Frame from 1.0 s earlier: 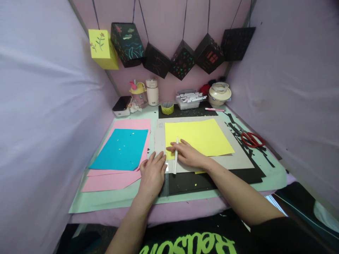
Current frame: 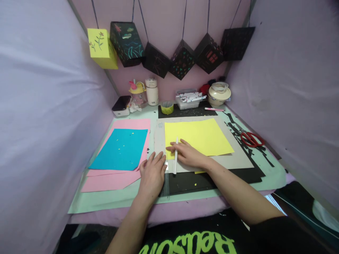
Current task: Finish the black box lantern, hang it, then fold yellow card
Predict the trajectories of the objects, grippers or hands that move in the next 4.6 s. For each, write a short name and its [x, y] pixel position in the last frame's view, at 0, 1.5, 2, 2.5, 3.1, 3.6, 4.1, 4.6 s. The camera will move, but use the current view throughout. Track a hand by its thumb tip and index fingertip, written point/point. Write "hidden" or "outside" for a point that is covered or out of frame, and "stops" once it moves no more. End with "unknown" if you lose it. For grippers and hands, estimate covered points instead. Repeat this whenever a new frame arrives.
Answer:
white pen: [175, 157] [176, 156] [176, 153] [178, 137] [177, 138] [177, 138] [178, 148] [178, 151]
right hand: [179, 154]/[168, 153] [179, 154]/[170, 155] [177, 149]/[169, 147] [169, 145]/[169, 147] [169, 147]/[168, 149] [169, 147]/[169, 149] [171, 142]/[168, 142] [170, 145]/[167, 144]

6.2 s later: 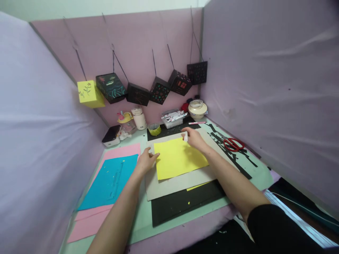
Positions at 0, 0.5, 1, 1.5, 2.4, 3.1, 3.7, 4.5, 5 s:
yellow card sheet: [179, 157] [168, 153] [164, 148] [147, 140] [149, 143] [169, 149] [174, 161] [179, 160] [179, 156]
white pen: [186, 136] [198, 134] stops
left hand: [158, 154]/[150, 147] [145, 152]/[141, 149] [138, 150]/[135, 148] [129, 147]/[127, 146] [139, 152]/[140, 147] [148, 173]/[141, 163] [155, 185]/[164, 176] [153, 185]/[159, 179] [153, 172]/[152, 176]
right hand: [183, 136]/[181, 133] [198, 136]/[200, 137] [193, 129]/[190, 134] [179, 144]/[177, 137] [174, 139]/[168, 135] [178, 165]/[168, 161] [197, 185]/[187, 170] [215, 168]/[207, 168] [209, 159]/[213, 165]

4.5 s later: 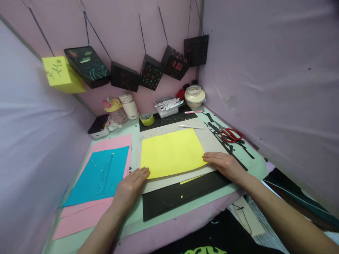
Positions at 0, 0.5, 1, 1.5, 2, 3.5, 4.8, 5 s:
yellow card sheet: [173, 152] [172, 149] [172, 150] [169, 146] [158, 134] [151, 138] [155, 143] [155, 143]
left hand: [143, 180]/[150, 173] [143, 167]/[143, 170] [143, 158]/[136, 171] [136, 147]/[138, 154] [131, 151]/[116, 135] [139, 150]/[124, 120] [161, 145]/[166, 140] [161, 146]/[166, 141]
right hand: [211, 162]/[202, 161] [205, 151]/[208, 158] [203, 147]/[205, 153] [203, 136]/[202, 133] [192, 117]/[192, 118] [185, 131]/[182, 126] [191, 131]/[189, 130] [191, 131]/[190, 132]

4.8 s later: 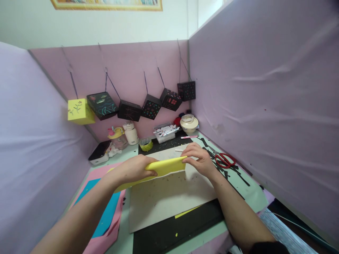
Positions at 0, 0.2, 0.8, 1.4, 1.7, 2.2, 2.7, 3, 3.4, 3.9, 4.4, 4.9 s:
yellow card sheet: [151, 171] [151, 171] [142, 172] [140, 174] [141, 170] [144, 166] [144, 167] [144, 175] [140, 183] [152, 173] [159, 179] [160, 179]
left hand: [156, 173]/[161, 168] [156, 174]/[161, 168] [176, 161]/[176, 161] [173, 162]/[173, 159] [181, 160]/[181, 163] [180, 159]/[181, 163] [173, 166]/[170, 158] [160, 169]/[157, 168] [163, 174]/[161, 172] [138, 183]/[138, 174] [150, 198]/[154, 191] [145, 207]/[144, 199]
right hand: [182, 159]/[181, 159] [182, 159]/[181, 160] [182, 162]/[181, 158] [182, 160]/[180, 161] [181, 161]/[180, 163] [181, 161]/[180, 164] [181, 162]/[181, 164] [182, 160]/[181, 163] [181, 162]/[178, 160] [189, 158]/[187, 158] [192, 188]/[186, 176] [177, 192]/[181, 194]

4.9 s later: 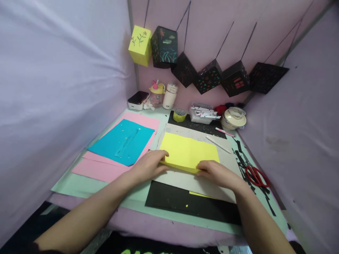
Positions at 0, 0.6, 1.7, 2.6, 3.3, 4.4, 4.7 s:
left hand: [168, 167]/[168, 160] [161, 153]/[156, 160] [160, 157]/[157, 161] [193, 194]/[188, 165] unknown
right hand: [199, 173]/[203, 177] [195, 167]/[202, 171] [194, 169]/[202, 172] [195, 170]/[203, 173] [194, 170]/[202, 172] [199, 167]/[205, 173] [200, 167]/[206, 173]

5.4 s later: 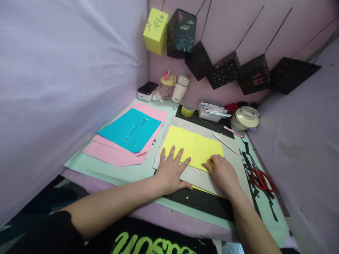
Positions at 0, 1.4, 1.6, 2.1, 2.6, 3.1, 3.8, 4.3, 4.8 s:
left hand: [194, 188]/[190, 158] [198, 187]/[192, 157] [193, 168]/[192, 151] [190, 166]/[191, 153] unknown
right hand: [204, 163]/[211, 164] [198, 177]/[196, 163] [198, 177]/[196, 162] [197, 178]/[195, 162] [196, 179]/[193, 163] [195, 180]/[193, 163] stops

